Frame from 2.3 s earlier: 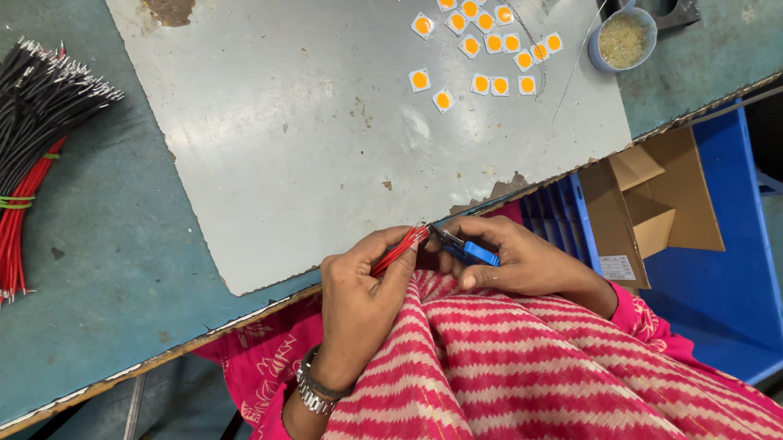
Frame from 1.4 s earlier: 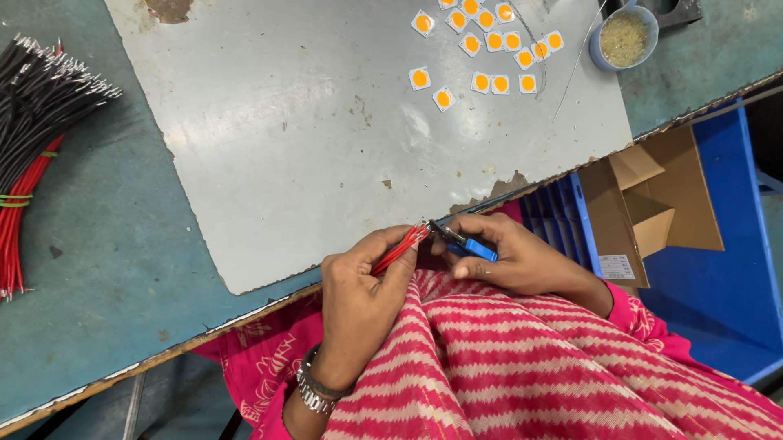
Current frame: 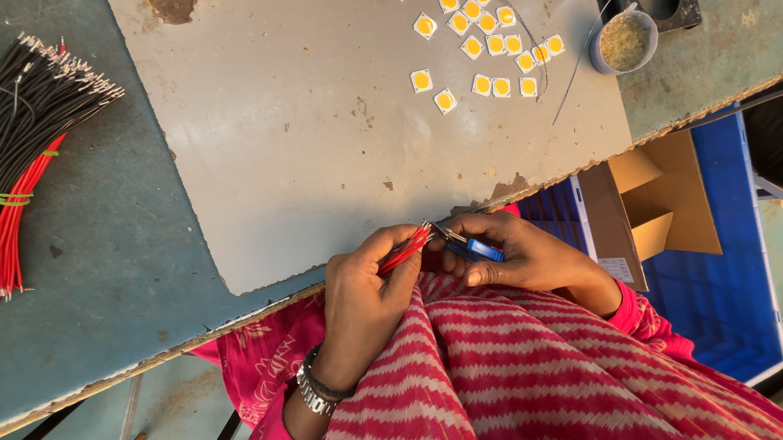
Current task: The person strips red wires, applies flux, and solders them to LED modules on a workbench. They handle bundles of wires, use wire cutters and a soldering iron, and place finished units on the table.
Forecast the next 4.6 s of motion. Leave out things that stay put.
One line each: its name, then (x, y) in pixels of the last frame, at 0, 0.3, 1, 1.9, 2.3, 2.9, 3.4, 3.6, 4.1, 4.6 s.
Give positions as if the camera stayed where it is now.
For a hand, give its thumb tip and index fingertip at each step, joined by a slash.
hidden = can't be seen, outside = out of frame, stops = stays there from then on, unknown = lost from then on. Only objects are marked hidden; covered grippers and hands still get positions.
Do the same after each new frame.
blue-handled wire cutters: (470, 246) (470, 245) (468, 245) (469, 246) (468, 246) (464, 250) (462, 248) (462, 248) (460, 248) (484, 235)
left hand: (416, 248)/(421, 232) (416, 249)/(418, 231) (415, 248)/(416, 230) (415, 248)/(417, 229) (415, 249)/(417, 228) (407, 244)/(403, 232) (409, 244)/(405, 232) (408, 243)/(406, 232) (408, 248)/(409, 233) (412, 246)/(415, 237)
right hand: (464, 284)/(436, 250) (463, 283)/(437, 249) (462, 277)/(440, 253) (469, 285)/(436, 250) (463, 284)/(440, 250) (463, 292)/(431, 256) (456, 285)/(429, 252) (457, 285)/(429, 251) (450, 282)/(432, 253) (490, 280)/(456, 243)

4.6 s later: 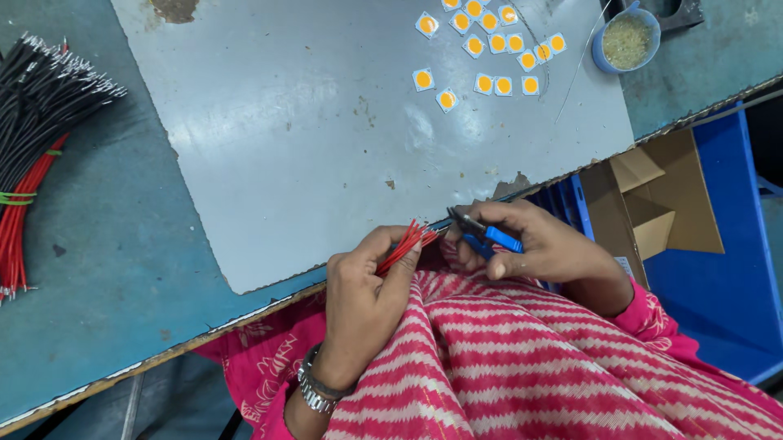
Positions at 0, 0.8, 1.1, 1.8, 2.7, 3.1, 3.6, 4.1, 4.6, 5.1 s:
blue-handled wire cutters: (485, 235) (472, 248) (471, 247) (461, 244) (471, 273) (467, 268) (483, 258) (480, 258) (483, 262) (476, 262)
small bunch of red wires: (401, 248) (407, 252) (407, 251) (406, 251) (346, 244) (366, 242) (418, 240) (427, 246) (422, 252) (419, 255)
left hand: (413, 245)/(416, 237) (417, 252)/(422, 227) (417, 252)/(420, 226) (413, 250)/(419, 227) (355, 243)/(348, 216) (378, 240)/(371, 233) (425, 241)/(423, 236) (435, 246)/(434, 239) (427, 252)/(428, 248) (428, 252)/(430, 246)
right hand: (490, 280)/(457, 243) (466, 289)/(444, 255) (463, 292)/(445, 257) (458, 266)/(438, 253) (485, 262)/(438, 235) (473, 258)/(438, 263) (483, 269)/(453, 258) (473, 273)/(450, 265) (477, 288)/(450, 265) (465, 285)/(442, 262)

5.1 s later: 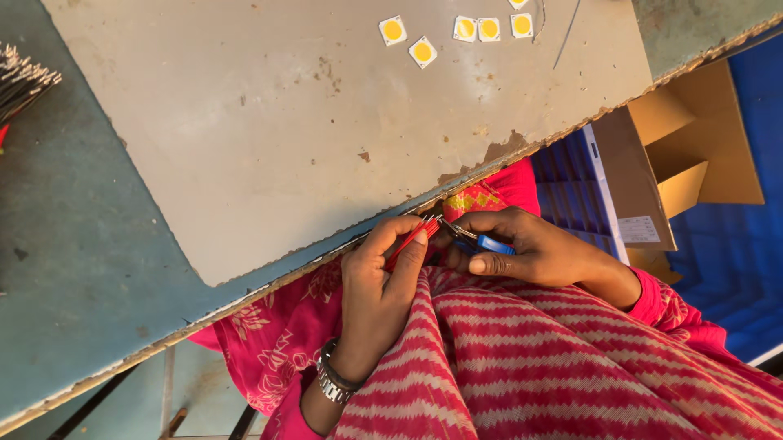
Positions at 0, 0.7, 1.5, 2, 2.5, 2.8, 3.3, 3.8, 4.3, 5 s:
right hand: (467, 270)/(441, 244) (471, 266)/(445, 240) (463, 259)/(443, 226) (464, 254)/(448, 231) (463, 257)/(450, 236) (458, 260)/(454, 242) (486, 258)/(462, 247) (468, 265)/(461, 251) (473, 263)/(454, 239) (469, 263)/(463, 253)

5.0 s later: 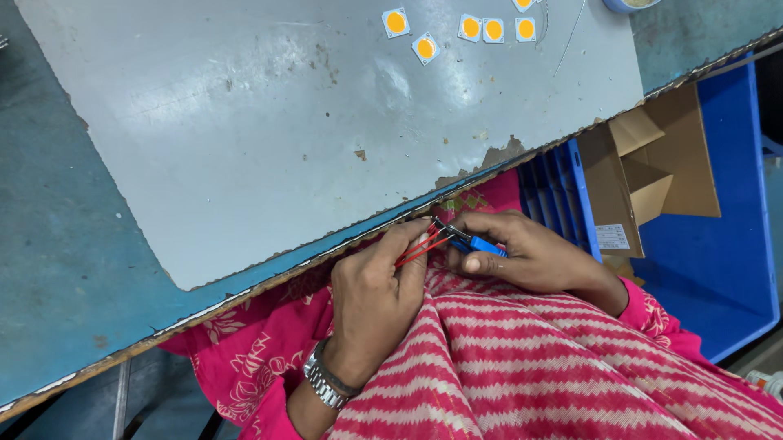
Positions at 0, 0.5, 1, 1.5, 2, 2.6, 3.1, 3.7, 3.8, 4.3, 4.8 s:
blue-handled wire cutters: (471, 243) (470, 243) (470, 242) (509, 216) (495, 227) (465, 254) stops
small bunch of red wires: (417, 246) (419, 247) (419, 247) (405, 250) (366, 245) (403, 251) stops
left hand: (418, 243)/(422, 220) (420, 243)/(424, 219) (419, 243)/(425, 221) (405, 255)/(409, 230) (360, 258)/(363, 260) (410, 255)/(409, 247) (420, 252)/(418, 247) stops
right hand: (461, 266)/(454, 255) (460, 266)/(459, 258) (458, 263)/(460, 255) (530, 207)/(484, 214) (508, 231)/(467, 229) (459, 274)/(440, 262) (457, 286)/(437, 263) stops

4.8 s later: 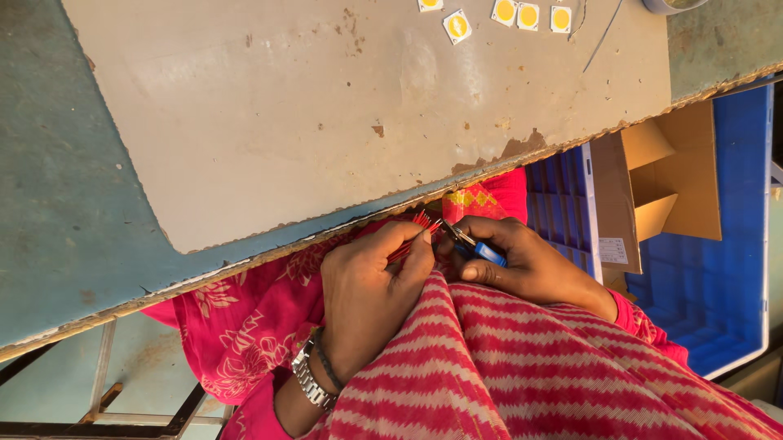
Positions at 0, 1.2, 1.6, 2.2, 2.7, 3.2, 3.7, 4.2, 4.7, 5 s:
blue-handled wire cutters: (473, 248) (476, 248) (475, 246) (474, 246) (579, 216) (365, 54) (230, 25) (236, 20) stops
small bunch of red wires: (412, 238) (422, 218) (423, 215) (425, 217) (434, 231) (364, 238) (153, 287) (309, 73) outside outside
left hand: (425, 237)/(420, 232) (433, 240)/(434, 218) (432, 239)/(433, 220) (432, 240)/(434, 222) (431, 240)/(435, 210) (333, 251)/(348, 265) (129, 305)/(134, 251) unknown
right hand: (459, 277)/(444, 252) (466, 283)/(440, 253) (461, 281)/(441, 251) (459, 273)/(448, 257) (612, 249)/(541, 215) (361, 125)/(331, 43) (305, 86)/(256, 24) unknown

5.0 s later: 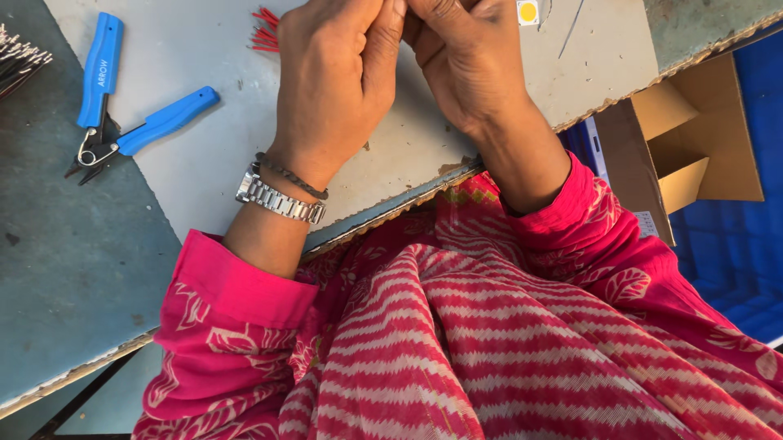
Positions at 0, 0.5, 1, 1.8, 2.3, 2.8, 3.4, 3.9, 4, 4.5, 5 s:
small bunch of red wires: (269, 32) (368, 10) (369, 12) (436, 131) outside outside outside (369, 7) (363, 5) (356, 4) outside
few loose red wires: hidden hidden hidden (172, 52) (227, 52) stops
left hand: (393, 1)/(385, 22) (382, 7)/(386, 1) (376, 17)/(373, 25) (273, 15)/(270, 13) outside (368, 14)/(370, 21) (370, 22)/(370, 20) (367, 20)/(367, 10) (367, 21)/(363, 11) (359, 16)/(362, 10) (353, 12)/(362, 3)
right hand: outside outside (391, 6)/(367, 8) (483, 29)/(455, 30) outside outside (375, 7)/outside (376, 0)/outside outside (374, 4)/outside outside

